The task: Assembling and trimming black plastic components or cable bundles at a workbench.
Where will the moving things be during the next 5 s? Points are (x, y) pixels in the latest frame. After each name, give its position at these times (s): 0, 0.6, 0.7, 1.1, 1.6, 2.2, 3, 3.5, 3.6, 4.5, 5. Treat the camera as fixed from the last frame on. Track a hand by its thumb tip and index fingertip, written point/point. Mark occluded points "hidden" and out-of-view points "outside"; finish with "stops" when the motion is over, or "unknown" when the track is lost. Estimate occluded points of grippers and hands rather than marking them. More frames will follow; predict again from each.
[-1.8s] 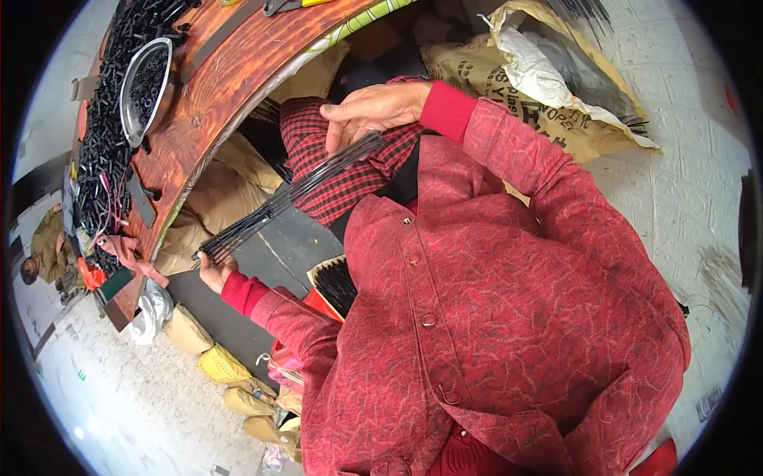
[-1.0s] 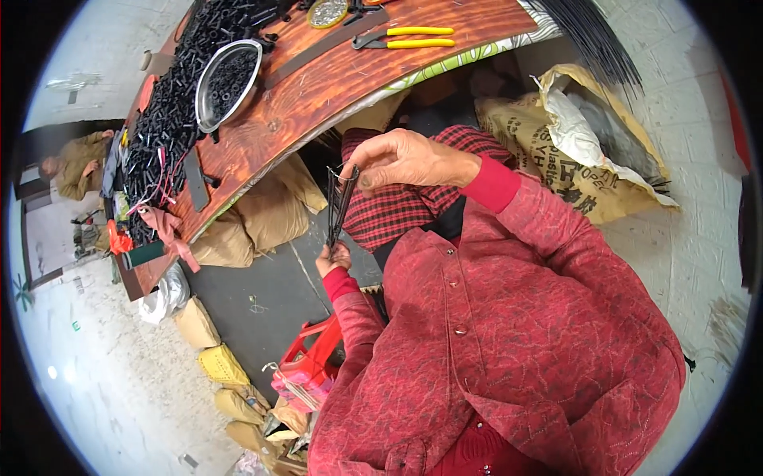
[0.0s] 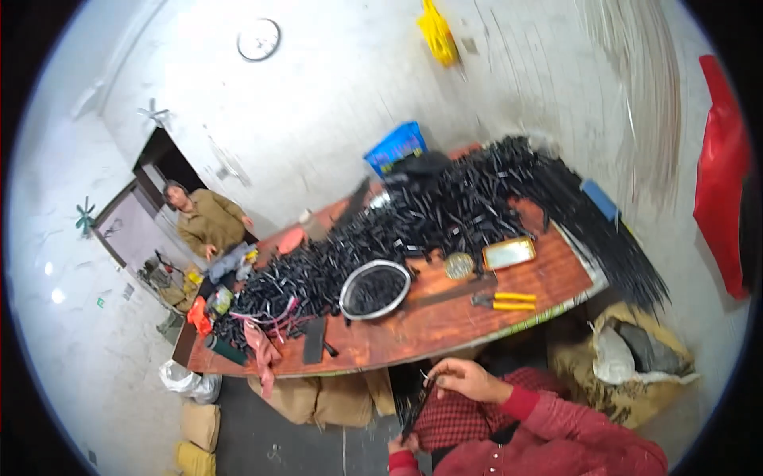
bundle of black umbrella ribs with wired plastic hub: (416, 411) (410, 403) (411, 405) (404, 406) (392, 418) (395, 417) (399, 410) (399, 408) (403, 406) (405, 423) (373, 392)
left hand: (400, 435)/(405, 431) (397, 427)/(401, 423) (397, 426)/(401, 422) (391, 419)/(396, 413) (401, 427)/(404, 420) (403, 429)/(406, 423) (401, 429)/(406, 424) (398, 430)/(402, 425) (398, 431)/(403, 426) (326, 439)/(326, 433) (322, 378)/(312, 368)
right hand: (440, 381)/(430, 378) (432, 381)/(419, 377) (434, 384)/(421, 382) (419, 386)/(407, 383) (388, 409)/(380, 404) (387, 399)/(382, 401) (397, 389)/(391, 389) (401, 386)/(402, 385) (404, 385)/(405, 384) (497, 377)/(485, 377) (497, 396)/(489, 391)

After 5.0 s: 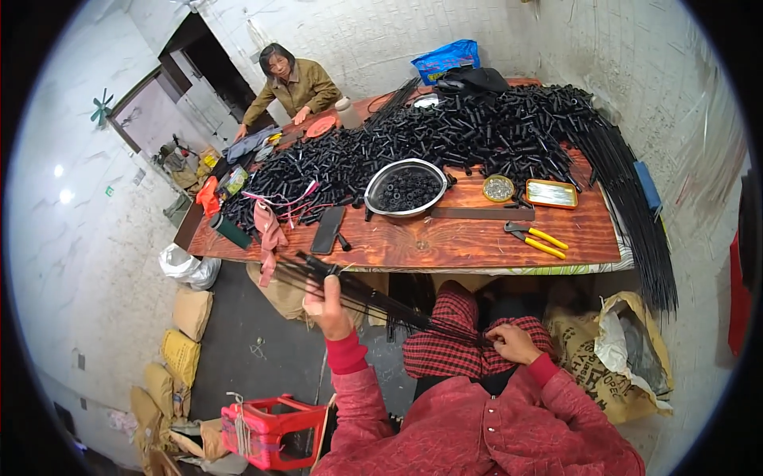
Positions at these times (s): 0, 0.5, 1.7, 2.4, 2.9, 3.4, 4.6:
bundle of black umbrella ribs with wired plastic hub: (381, 303) (430, 274) (402, 267) (456, 286) (466, 288) (463, 295) (446, 299)
left hand: (334, 277)/(325, 263) (418, 240)/(415, 230) (389, 250)/(373, 227) (446, 257)/(443, 246) (457, 255)/(453, 245) (454, 265)/(450, 250) (438, 279)/(433, 258)
right hand: (497, 343)/(490, 336) (481, 345)/(478, 341) (485, 346)/(483, 345) (471, 388)/(468, 383) (465, 387)/(450, 380) (465, 390)/(452, 384) (450, 289)/(459, 284)

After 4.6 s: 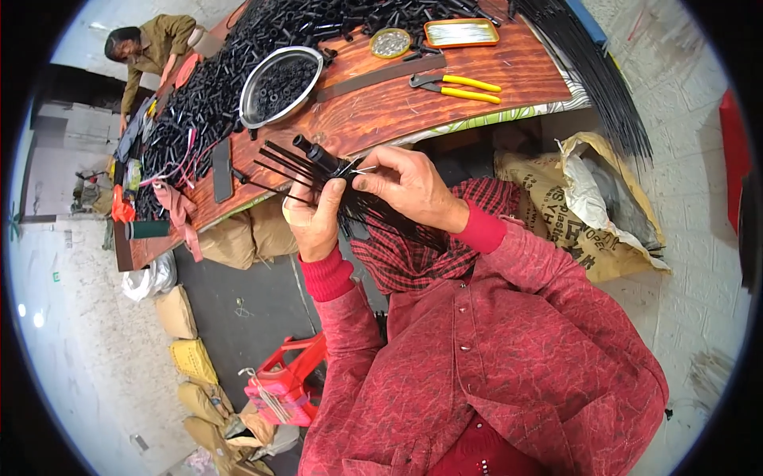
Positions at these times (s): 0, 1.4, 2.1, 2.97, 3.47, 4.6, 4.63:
bundle of black umbrella ribs with wired plastic hub: (358, 196) (348, 192) (356, 198) (366, 202) (358, 192) (365, 183) (365, 183)
left hand: (337, 177)/(322, 153) (335, 171)/(312, 147) (335, 176)/(316, 151) (348, 172)/(341, 162) (345, 167)/(338, 158) (339, 183)/(328, 144) (336, 180)/(328, 146)
right hand: (357, 183)/(368, 171) (347, 180)/(361, 170) (351, 179)/(361, 177) (359, 182)/(371, 178) (354, 172)/(367, 170) (363, 157)/(351, 171) (363, 157)/(352, 173)

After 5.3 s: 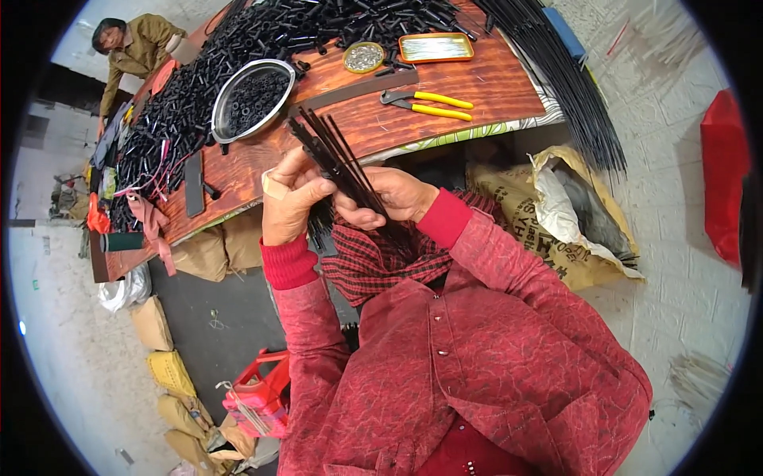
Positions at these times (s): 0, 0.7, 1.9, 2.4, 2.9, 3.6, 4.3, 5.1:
bundle of black umbrella ribs with wired plastic hub: (353, 182) (346, 181) (358, 189) (353, 195) (360, 183) (367, 165) (366, 165) (366, 153)
left hand: (333, 181)/(326, 141) (324, 182)/(319, 158) (324, 181)/(315, 151) (308, 183)/(307, 152) (321, 171)/(318, 147) (347, 155)/(331, 125) (349, 153)/(335, 129) (355, 147)/(325, 112)
right hand: (353, 173)/(351, 207) (369, 141)/(336, 166) (340, 163)/(337, 152) (337, 182)/(331, 171) (344, 172)/(333, 159) (359, 138)/(339, 139) (366, 136)/(342, 147) (365, 134)/(337, 140)

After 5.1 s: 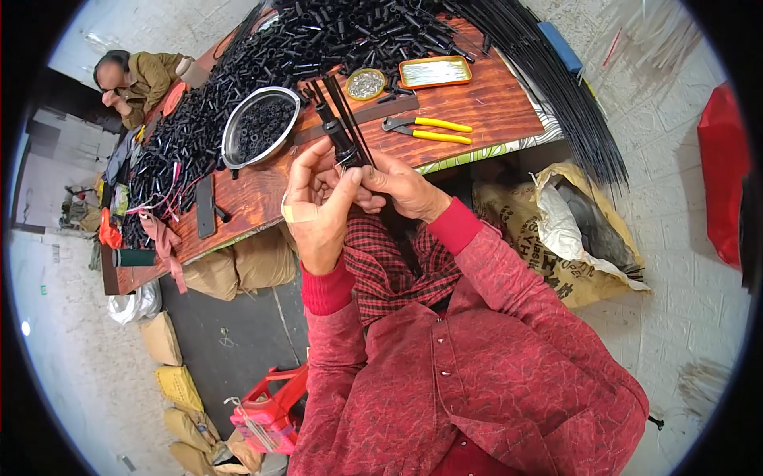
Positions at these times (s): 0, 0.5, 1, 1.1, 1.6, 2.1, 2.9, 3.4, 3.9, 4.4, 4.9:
bundle of black umbrella ribs with wired plastic hub: (367, 181) (353, 189) (350, 187) (346, 189) (357, 181) (336, 186) (264, 254) (291, 268) (264, 260) (263, 226) (317, 219)
left hand: (357, 176)/(329, 142) (333, 186)/(338, 142) (334, 192)/(344, 158) (333, 192)/(340, 159) (343, 182)/(350, 146) (312, 158)/(307, 133) (203, 248)/(186, 211) (197, 302)/(160, 256) (150, 285)/(129, 233) (190, 200)/(176, 183) (291, 202)/(277, 185)
right hand: (365, 164)/(340, 169) (369, 180)/(345, 210) (371, 178)/(348, 213) (366, 178)/(345, 212) (368, 165)/(354, 200) (351, 164)/(327, 177) (395, 245)/(393, 245) (417, 261)/(413, 251) (407, 234)/(411, 234) (451, 297)/(446, 293) (372, 233)/(370, 224)

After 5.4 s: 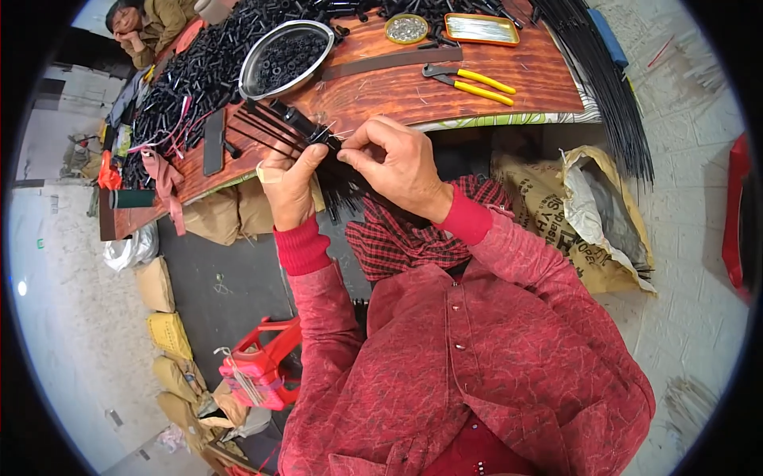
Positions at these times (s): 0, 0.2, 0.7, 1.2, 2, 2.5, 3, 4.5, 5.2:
bundle of black umbrella ribs with wired plastic hub: (340, 157) (340, 159) (342, 155) (339, 152) (320, 150) (314, 159) (318, 158) (383, 139) (391, 136)
left hand: (319, 144)/(307, 123) (322, 147)/(311, 126) (319, 142)/(312, 118) (319, 140)/(310, 119) (298, 140)/(300, 117) (292, 165)/(296, 132) (298, 161)/(302, 134) (360, 126)/(367, 93) (368, 118)/(359, 88)
right hand: (348, 154)/(359, 145) (347, 155)/(357, 148) (345, 149)/(353, 142) (345, 150)/(354, 143) (324, 152)/(333, 145) (320, 159)/(331, 151) (317, 152)/(332, 153) (392, 141)/(400, 173) (413, 83)/(397, 87)

